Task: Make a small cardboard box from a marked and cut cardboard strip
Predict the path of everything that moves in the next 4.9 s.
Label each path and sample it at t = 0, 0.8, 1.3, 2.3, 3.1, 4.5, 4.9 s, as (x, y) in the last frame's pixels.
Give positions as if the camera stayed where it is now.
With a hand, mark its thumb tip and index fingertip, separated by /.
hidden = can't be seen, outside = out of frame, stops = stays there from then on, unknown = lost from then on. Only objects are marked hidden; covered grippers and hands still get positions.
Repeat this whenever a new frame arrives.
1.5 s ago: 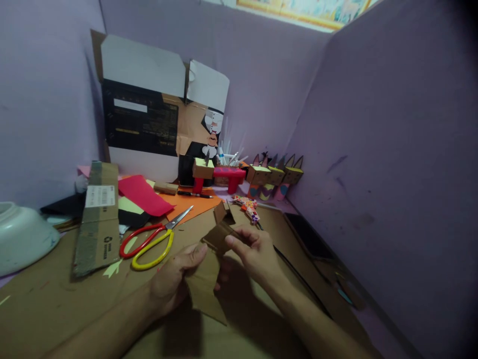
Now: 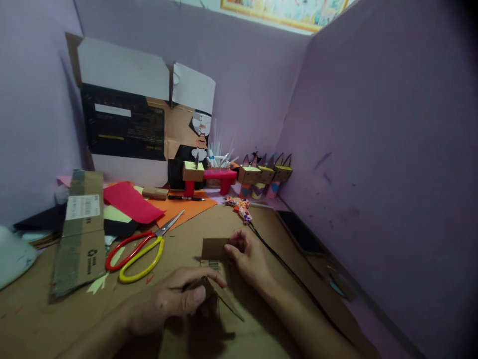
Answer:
plain folded cardboard strip: (213, 294) (218, 276) (219, 260) (217, 261) (215, 269) (220, 287) (222, 291)
folded cardboard strip with barcode: (214, 255) (235, 278) (230, 295) (228, 296) (219, 310) (234, 324) (233, 326)
left hand: (209, 288)/(223, 284) (230, 292)/(230, 254) (204, 281)/(206, 247) (208, 289)/(207, 250) (204, 307)/(208, 260) (205, 323)/(204, 264) (206, 338)/(202, 268)
right hand: (228, 247)/(229, 243) (229, 294)/(230, 264) (236, 274)/(233, 246) (235, 276)/(229, 250) (229, 284)/(223, 250) (241, 305)/(226, 258) outside/(228, 263)

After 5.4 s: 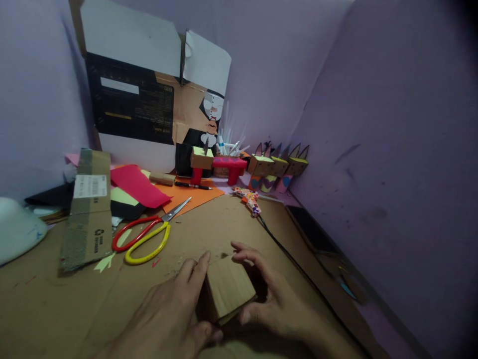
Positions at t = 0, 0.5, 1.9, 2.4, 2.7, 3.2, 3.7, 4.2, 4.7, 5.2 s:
plain folded cardboard strip: (230, 287) (230, 300) (227, 271) (222, 248) (218, 241) (208, 228) (210, 226) (214, 238) (217, 245) (217, 248)
folded cardboard strip with barcode: (233, 315) (208, 304) (225, 297) (224, 273) (223, 262) (218, 249) (219, 250) (220, 258) (222, 263) (221, 262)
left hand: (208, 326)/(208, 254) (188, 280)/(214, 262) (216, 299)/(218, 242) (218, 272)/(212, 225) (212, 262)/(207, 219) (208, 246)/(198, 213) (210, 246)/(201, 214) (208, 259)/(210, 221) (212, 266)/(216, 226) (209, 267)/(216, 227)
right hand: (241, 329)/(235, 263) (242, 351)/(237, 282) (231, 293)/(232, 250) (234, 262)/(231, 222) (218, 274)/(235, 218) (233, 248)/(230, 240) (233, 251)/(232, 251) (232, 254)/(228, 259) (221, 270)/(229, 218) (214, 270)/(216, 225)

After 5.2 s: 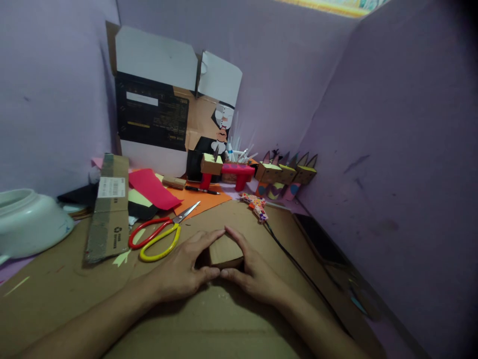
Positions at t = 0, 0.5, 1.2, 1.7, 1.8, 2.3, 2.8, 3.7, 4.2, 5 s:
plain folded cardboard strip: (225, 250) (207, 207) (203, 224) (224, 266) (218, 268) (190, 209) (193, 209) (198, 214) (194, 209) (226, 243)
folded cardboard strip with barcode: (229, 264) (219, 254) (232, 228) (226, 237) (226, 237) (226, 237) (243, 251) (245, 261) (241, 265) (235, 267)
left hand: (217, 268)/(225, 230) (195, 222)/(200, 208) (188, 217)/(213, 227) (212, 238)/(230, 284) (208, 240)/(227, 281) (173, 211)/(191, 206) (176, 212)/(195, 209) (185, 216)/(197, 216) (179, 212)/(191, 216) (216, 269)/(217, 233)
right hand: (222, 272)/(225, 228) (242, 267)/(252, 212) (244, 239)/(247, 217) (224, 301)/(219, 246) (225, 315)/(217, 249) (256, 240)/(255, 219) (243, 241)/(244, 233) (241, 243)/(237, 250) (238, 245)/(235, 254) (250, 265)/(236, 230)

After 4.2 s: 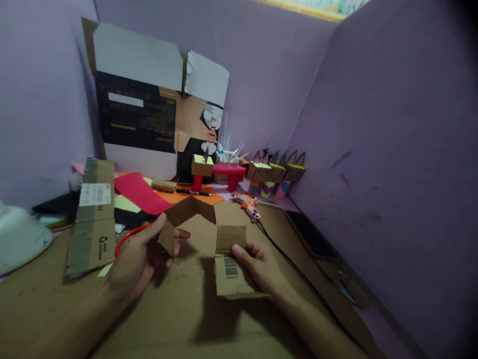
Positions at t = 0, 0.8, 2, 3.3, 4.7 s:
plain folded cardboard strip: (184, 213) (217, 246) (225, 256) (221, 262) (222, 253)
folded cardboard strip with barcode: (234, 267) (226, 271) (230, 283) (223, 285) (224, 279)
left hand: (168, 217)/(181, 220) (208, 274)/(209, 236) (212, 279)/(212, 245) (216, 287)/(211, 247) (221, 274)/(215, 238)
right hand: (230, 247)/(228, 257) (242, 267)/(228, 232) (244, 274)/(229, 237) (232, 296)/(227, 243) (231, 272)/(227, 238)

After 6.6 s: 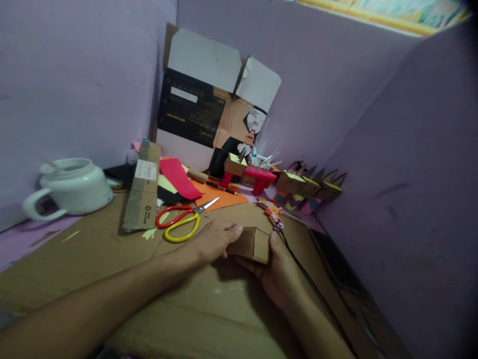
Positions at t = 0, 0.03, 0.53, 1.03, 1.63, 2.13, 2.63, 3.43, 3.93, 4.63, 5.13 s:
plain folded cardboard strip: (246, 242) (247, 243) (249, 245) (258, 238) (250, 238) (243, 228) (243, 229) (244, 234) (246, 231) (254, 235) (251, 234)
folded cardboard strip with barcode: (261, 246) (261, 246) (257, 251) (257, 261) (247, 221) (250, 241) (248, 242) (258, 231) (251, 247) (279, 258) (248, 256)
left hand: (245, 226)/(243, 242) (245, 226)/(243, 242) (255, 251)/(247, 234) (249, 265)/(247, 213) (243, 240)/(235, 214) (234, 224)/(237, 218) (233, 224)/(237, 222) (232, 222)/(241, 223) (235, 229)/(239, 222) (239, 244)/(245, 214) (248, 257)/(244, 219)
right hand: (269, 228)/(253, 227) (268, 228)/(253, 227) (272, 231)/(255, 225) (279, 262)/(277, 221) (289, 244)/(266, 222) (278, 236)/(258, 222) (273, 237)/(257, 227) (265, 250)/(266, 226) (262, 249)/(262, 235) (267, 262)/(275, 246) (258, 258)/(258, 221)

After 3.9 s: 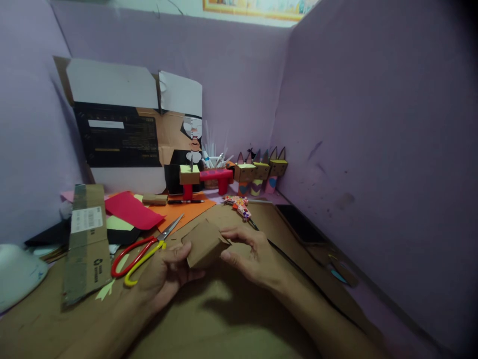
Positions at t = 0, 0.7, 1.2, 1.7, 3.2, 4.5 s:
plain folded cardboard strip: (205, 242) (206, 245) (207, 244) (207, 247) (213, 255) (230, 236)
folded cardboard strip with barcode: (214, 255) (235, 256) (209, 268) (209, 270) (217, 270) (225, 253)
left hand: (195, 245)/(201, 234) (193, 261)/(201, 225) (206, 269)/(201, 230) (203, 271)/(202, 233) (206, 266)/(204, 233) unknown
right hand: (220, 254)/(219, 239) (221, 266)/(223, 248) (215, 266)/(214, 227) (213, 271)/(212, 232) (215, 272)/(214, 231) (220, 262)/(229, 224)

